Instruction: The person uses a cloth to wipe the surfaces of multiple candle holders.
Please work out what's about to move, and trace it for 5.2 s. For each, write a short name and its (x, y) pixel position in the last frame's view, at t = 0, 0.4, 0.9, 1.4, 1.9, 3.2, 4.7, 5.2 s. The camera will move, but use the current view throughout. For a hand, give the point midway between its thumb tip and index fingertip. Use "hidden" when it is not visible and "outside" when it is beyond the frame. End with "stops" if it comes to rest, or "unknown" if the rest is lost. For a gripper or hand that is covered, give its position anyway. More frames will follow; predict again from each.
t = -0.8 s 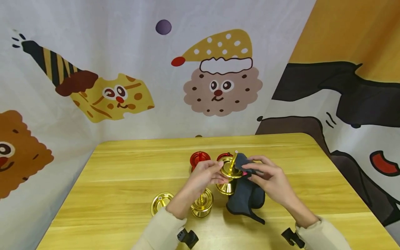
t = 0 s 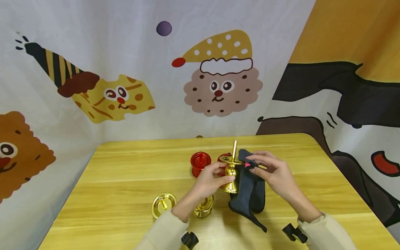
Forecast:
gold candle holder: (232, 171) (226, 161) (227, 165) (230, 165) (229, 167) (228, 170) (228, 173) (199, 149)
dark gray cloth: (249, 189) (245, 189) (241, 188) (242, 189) (241, 189) (240, 192) (239, 190) (250, 182)
left hand: (233, 172) (228, 163) (236, 173) (232, 171) (231, 174) (231, 176) (220, 159) (190, 140)
right hand: (252, 165) (249, 169) (237, 176) (244, 172) (240, 175) (240, 179) (244, 180) (265, 171)

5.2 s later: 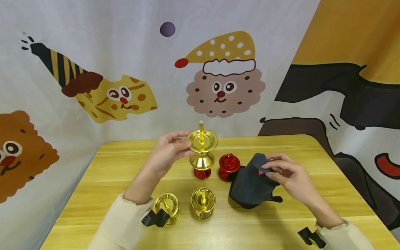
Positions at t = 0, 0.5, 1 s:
gold candle holder: (202, 149) (173, 155) (171, 166)
dark gray cloth: (252, 183) (266, 181) (269, 180)
left hand: (192, 140) (164, 151) (163, 161)
right hand: (268, 172) (282, 171) (288, 169)

